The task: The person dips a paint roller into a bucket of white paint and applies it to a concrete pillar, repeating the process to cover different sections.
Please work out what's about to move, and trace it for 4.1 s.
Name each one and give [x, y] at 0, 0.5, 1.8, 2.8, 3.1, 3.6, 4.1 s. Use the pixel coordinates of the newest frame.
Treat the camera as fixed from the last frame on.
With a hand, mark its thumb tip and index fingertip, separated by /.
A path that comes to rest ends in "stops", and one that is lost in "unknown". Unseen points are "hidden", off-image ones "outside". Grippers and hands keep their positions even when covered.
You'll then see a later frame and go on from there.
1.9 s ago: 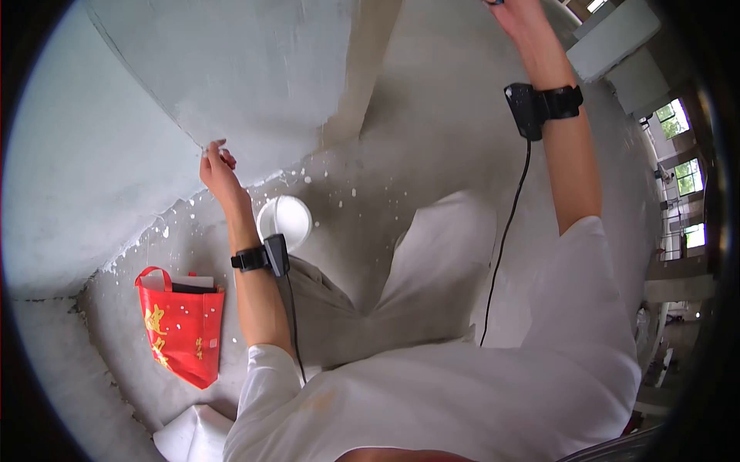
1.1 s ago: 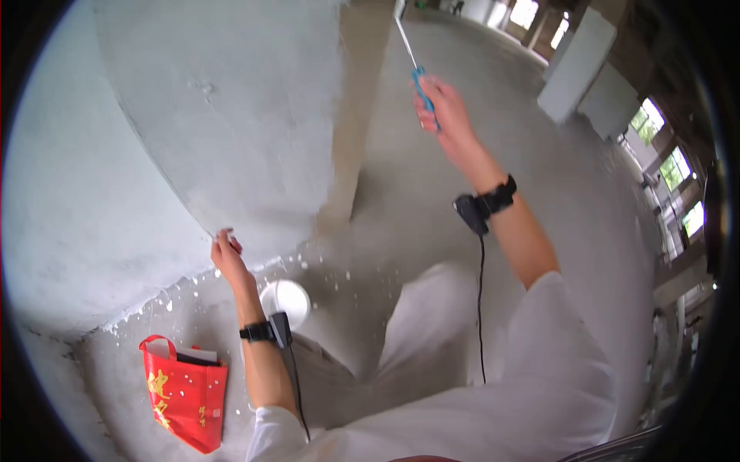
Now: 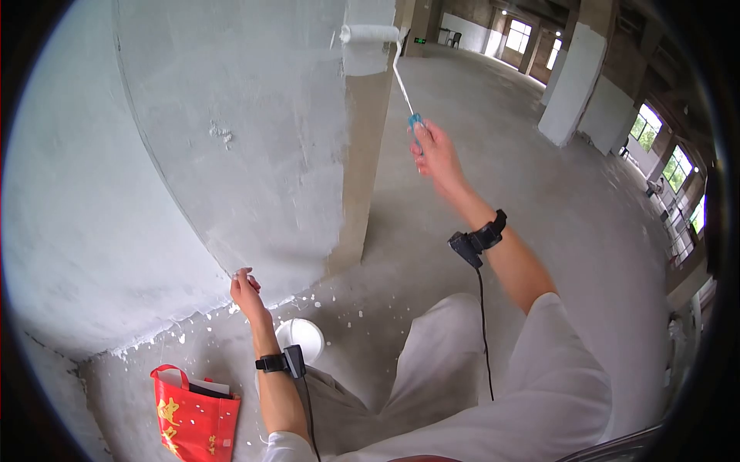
small paint roller with blue handle: [399, 79] outside [401, 103] [396, 101] [391, 84] [390, 150] [390, 54]
right hand: [417, 127]/[411, 137] [428, 23]/[418, 35] [415, 151]/[406, 160] [418, 153]/[414, 162] [412, 134]/[407, 143] [412, 195]/[412, 202] [403, 96]/[399, 111]

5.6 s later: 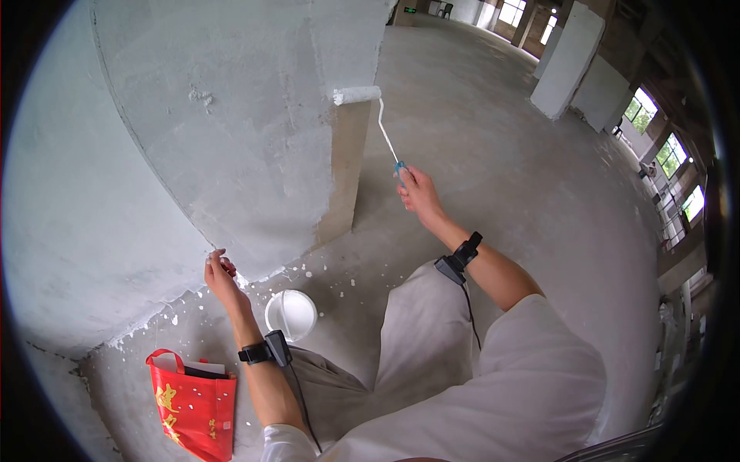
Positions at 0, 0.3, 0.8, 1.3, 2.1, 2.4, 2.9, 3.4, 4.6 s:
small paint roller with blue handle: [382, 127] [395, 77] [381, 142] [383, 120] [371, 136] [368, 136] [362, 172] [323, 274] [300, 303]
left hand: [214, 253]/[225, 251] [215, 252]/[227, 250] [220, 251]/[228, 249] [220, 250]/[229, 249] [221, 250]/[230, 248] [220, 250]/[230, 248] [217, 253]/[226, 251] [241, 253]/[247, 256] [240, 250]/[246, 250]
right hand: [402, 169]/[397, 178] [409, 128]/[403, 139] [404, 183]/[400, 192] [407, 165]/[403, 175] [399, 174]/[400, 188] [395, 175]/[395, 188] [390, 198]/[392, 211] [352, 268]/[366, 268] [331, 298]/[331, 298]

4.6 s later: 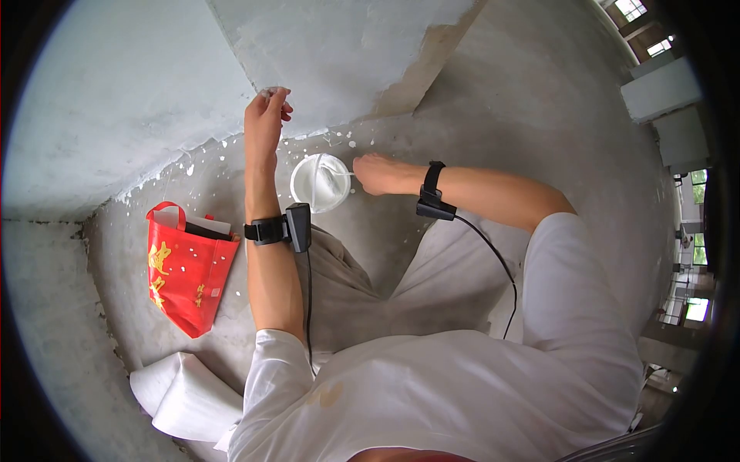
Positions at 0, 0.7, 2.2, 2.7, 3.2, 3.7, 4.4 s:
small paint roller with blue handle: [338, 174] [335, 184] [351, 160] [349, 153] [421, 83] [533, 18] [506, 38]
left hand: [283, 91]/[291, 94] [288, 91]/[294, 95] [296, 89]/[301, 93] [303, 87]/[307, 93] [292, 84]/[299, 87] [288, 86]/[296, 89] [286, 87]/[294, 91]
right hand: [376, 179]/[375, 180] [370, 180]/[372, 180] [378, 158]/[388, 157] [385, 156]/[396, 160] [468, 114]/[470, 125] [565, 69]/[552, 75] [540, 83]/[531, 90]

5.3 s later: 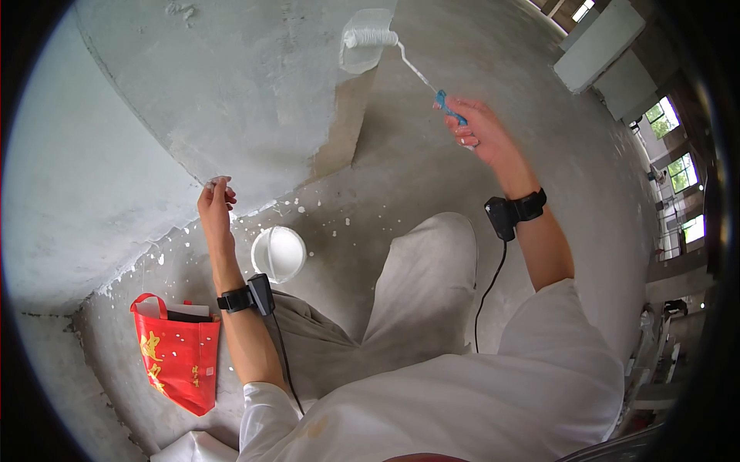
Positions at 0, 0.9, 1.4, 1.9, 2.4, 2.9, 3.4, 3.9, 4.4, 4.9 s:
small paint roller with blue handle: [408, 65] [395, 75] [394, 73] [394, 91] [394, 91] [390, 94] [381, 118] [377, 101] [374, 107] [358, 138]
right hand: [449, 100]/[440, 107] [434, 111]/[425, 118] [430, 111]/[424, 120] [429, 122]/[423, 129] [430, 121]/[424, 129] [425, 122]/[421, 130] [412, 138]/[409, 147] [411, 126]/[410, 138] [410, 129]/[406, 137] [380, 146]/[382, 155]

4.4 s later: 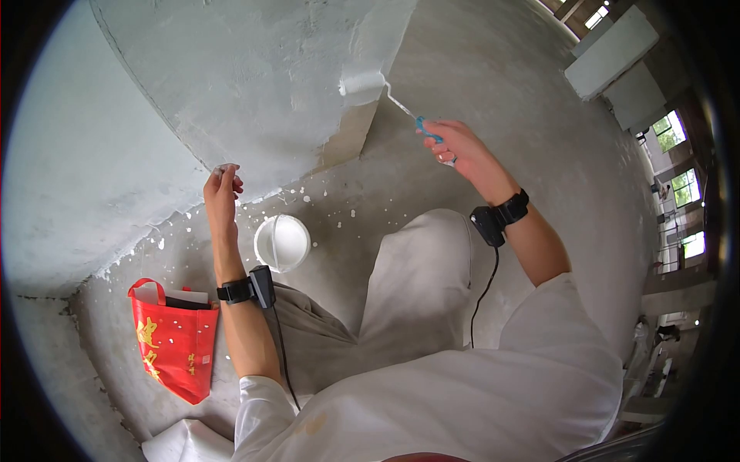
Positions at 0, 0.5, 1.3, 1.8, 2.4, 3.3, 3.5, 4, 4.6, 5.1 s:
small paint roller with blue handle: [392, 99] [371, 130] [349, 165] [346, 162] [331, 168] [326, 161] [317, 176] [362, 170] [369, 153] [364, 161]
left hand: [232, 167]/[240, 168] [229, 169]/[237, 171] [246, 183]/[253, 184] [245, 183]/[253, 183] [240, 188]/[246, 188] [232, 193]/[239, 193] [232, 193]/[240, 193] [234, 193]/[242, 193] [245, 187]/[252, 188] [246, 188]/[253, 190]
right hand: [428, 124]/[423, 132] [394, 140]/[395, 149] [359, 169]/[361, 175] [359, 172]/[363, 180] [343, 175]/[347, 184] [342, 173]/[345, 181] [328, 185]/[332, 192] [373, 184]/[375, 191] [385, 166]/[387, 175] [377, 174]/[379, 181]

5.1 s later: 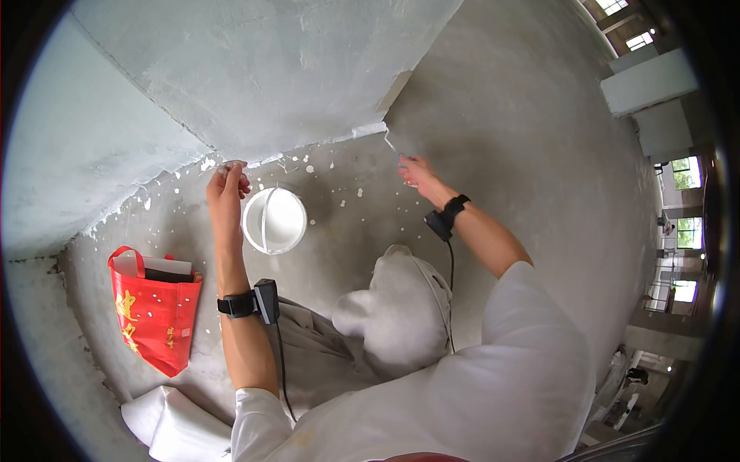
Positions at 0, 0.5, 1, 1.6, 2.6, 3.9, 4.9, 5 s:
small paint roller with blue handle: [386, 139] [411, 119] [428, 103] [414, 113] [383, 139] outside [390, 57] [395, 39]
left hand: [238, 165]/[248, 166] [235, 162]/[245, 163] [234, 163]/[244, 164] [230, 168]/[239, 169] [225, 170]/[235, 170] [220, 167]/[228, 167] stops
right hand: [399, 156]/[400, 165] [436, 144]/[435, 154] [459, 136]/[455, 147] [441, 138]/[439, 150] [397, 150]/[398, 160] [559, 80]/[537, 92] [415, 145]/[411, 157] [419, 134]/[416, 147]

